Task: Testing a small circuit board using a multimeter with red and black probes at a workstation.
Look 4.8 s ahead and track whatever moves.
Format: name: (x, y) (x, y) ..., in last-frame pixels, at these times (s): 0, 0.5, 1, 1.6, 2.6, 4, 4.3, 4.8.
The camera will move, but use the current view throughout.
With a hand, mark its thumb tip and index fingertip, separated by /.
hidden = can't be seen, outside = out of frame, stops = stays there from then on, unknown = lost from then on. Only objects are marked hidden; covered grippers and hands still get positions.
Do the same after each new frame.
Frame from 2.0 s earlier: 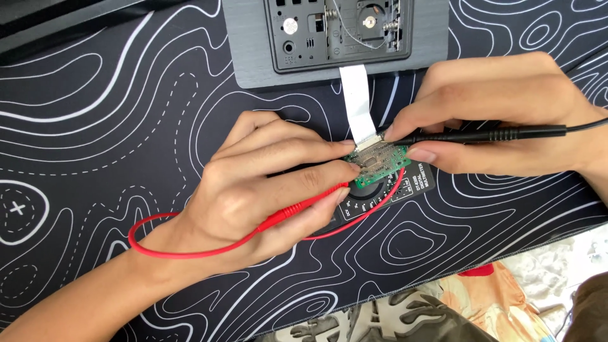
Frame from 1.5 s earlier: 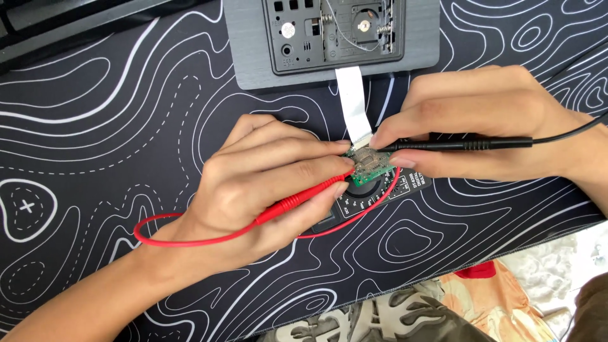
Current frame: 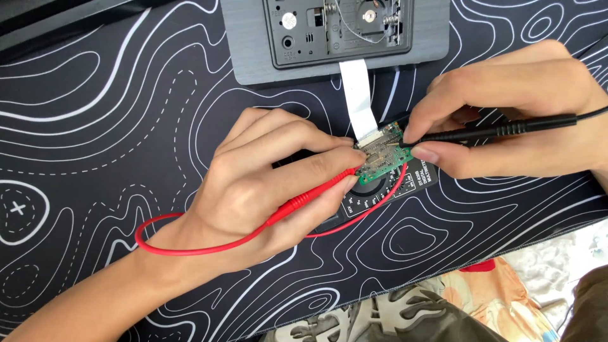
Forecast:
red multimeter probe: (309, 196) (310, 199) (302, 199) (313, 194) (300, 179) (283, 168) stops
small green circuit board: (383, 153) (382, 154) (379, 154) (383, 154) (383, 152) (371, 151) (369, 150) (363, 152)
left hand: (348, 171)/(360, 160) (350, 168)/(357, 158) (346, 176)/(354, 159) (357, 167)/(360, 156) (347, 168)/(361, 149) (327, 173)/(350, 156) (322, 171)/(346, 154) (323, 168)/(349, 154)

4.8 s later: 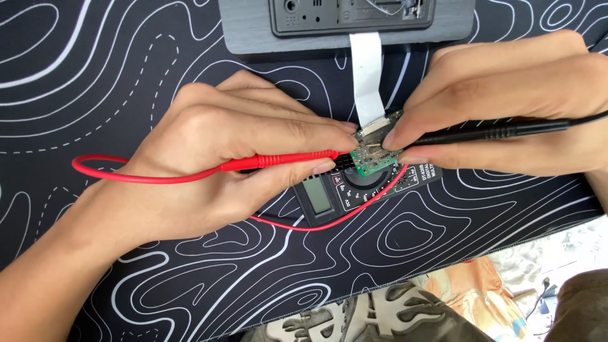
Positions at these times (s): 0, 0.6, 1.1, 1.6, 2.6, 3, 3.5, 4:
red multimeter probe: (282, 159) (287, 161) (287, 162) (301, 181) (307, 182) (308, 179) stops
black multimeter probe: hidden (484, 145) (502, 148) (490, 149) (500, 148) (502, 144) (502, 144) (502, 139)
small green circuit board: (376, 147) (381, 148) (387, 146) (386, 146) (388, 137) stops
left hand: (331, 163)/(359, 148) (337, 166)/(364, 149) (336, 167)/(359, 148) (354, 169)/(371, 143) (358, 159)/(366, 137) (360, 153)/(369, 144) (359, 156)/(370, 139) (362, 150)/(369, 137)

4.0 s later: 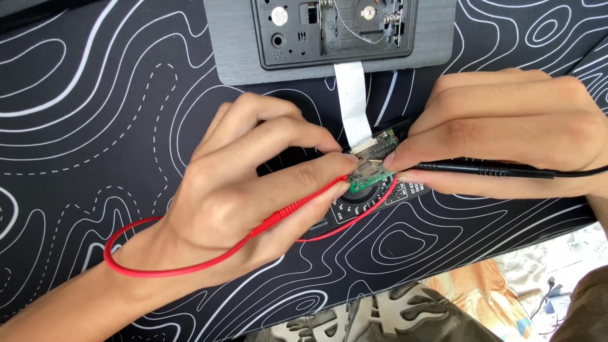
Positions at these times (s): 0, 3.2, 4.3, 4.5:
red multimeter probe: (298, 204) (292, 215) (286, 210) (294, 210)
black multimeter probe: (479, 168) hidden (494, 135) (496, 134)
left hand: (345, 179)/(353, 165) (341, 186)/(353, 170) (334, 185)/(351, 170) (341, 175)/(350, 161)

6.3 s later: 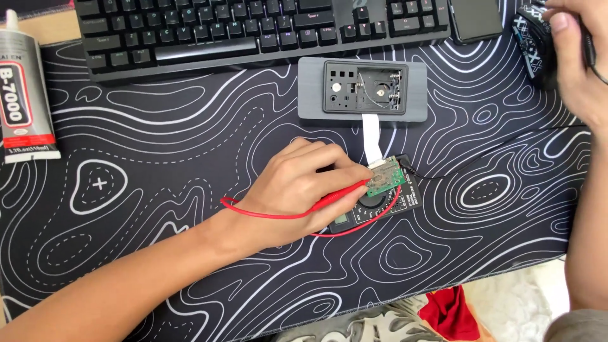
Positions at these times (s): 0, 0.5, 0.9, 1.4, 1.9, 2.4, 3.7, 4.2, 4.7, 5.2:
black multimeter probe: (587, 43) (573, 52) (568, 51) (462, 77) (296, 52) (452, 155) (444, 157) (442, 155) (439, 163) (447, 176)
black patterned computer mouse: (537, 46) (528, 59) (526, 65) stops
left hand: (362, 186)/(371, 181) (361, 189)/(369, 180) (362, 187)/(371, 178) (358, 194)/(366, 186) (354, 195)/(362, 186) (346, 195)/(360, 187) (359, 196)/(367, 193) (361, 195)/(366, 187) (363, 194)/(375, 182) (364, 195)/(375, 181)
right hand: (563, 15)/outside (541, 26)/(532, 17) (534, 33)/(531, 25) (425, 64)/(411, 56) (240, 44)/(237, 45) (426, 185)/(418, 168) (410, 173)/(407, 170) (409, 169)/(406, 168) (406, 179)/(403, 173) (411, 189)/(406, 174)

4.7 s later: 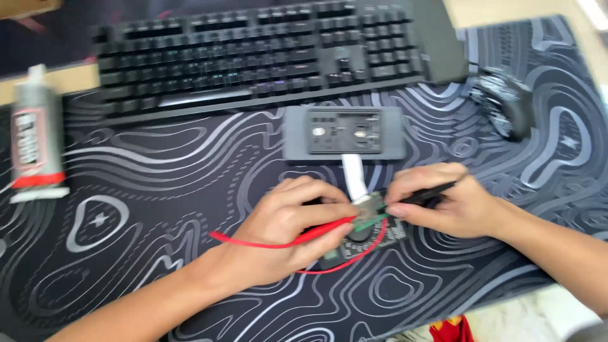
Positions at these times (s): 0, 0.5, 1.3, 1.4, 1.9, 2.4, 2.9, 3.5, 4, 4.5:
red multimeter probe: (324, 230) (325, 229) (326, 233) (327, 234) (328, 234) (328, 237) (326, 230) (326, 230) (330, 241) (327, 240)
black multimeter probe: (423, 196) (429, 208) (523, 64) (521, 64) (518, 63) (517, 65) (484, 126) (436, 215) (431, 205) (435, 210)
black patterned computer mouse: (503, 103) (503, 103) (504, 89) (501, 87) (498, 88) (498, 90) (505, 100) stops
left hand: (350, 227)/(361, 215) (351, 228)/(362, 214) (353, 224)/(357, 213) (354, 224)/(357, 212) (352, 225)/(355, 215) (353, 225)/(355, 218) (347, 224)/(349, 219) (349, 226)/(354, 214) (360, 235)/(360, 220) (357, 230)/(359, 217)
right hand: (393, 211)/(390, 206) (397, 221)/(392, 207) (484, 105)/(494, 55) (484, 103)/(491, 59) (481, 103)/(487, 65) (480, 102)/(488, 64) (427, 227)/(403, 204) (409, 223)/(398, 214) (406, 218)/(395, 209) (409, 221)/(397, 208)

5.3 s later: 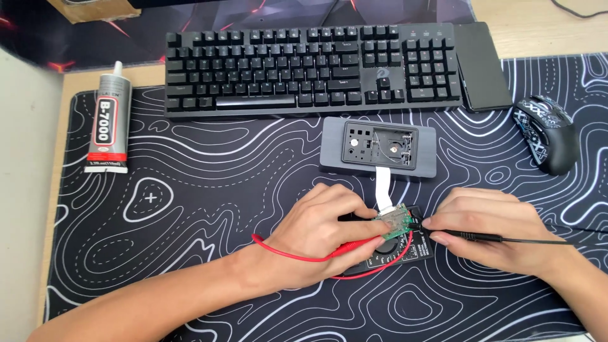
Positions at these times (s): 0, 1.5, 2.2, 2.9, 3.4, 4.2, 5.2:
black multimeter probe: (467, 236) (550, 111) (550, 108) (486, 191) (458, 215) (463, 214) (464, 220)
black patterned computer mouse: (546, 134) (530, 138) (532, 134) (538, 142) stops
right hand: (433, 239)/(425, 227) (516, 145)/(522, 104) (520, 144)/(523, 106) (464, 198)/(455, 186) (438, 224)/(424, 212) (440, 218)/(432, 209) (426, 228)/(425, 214)

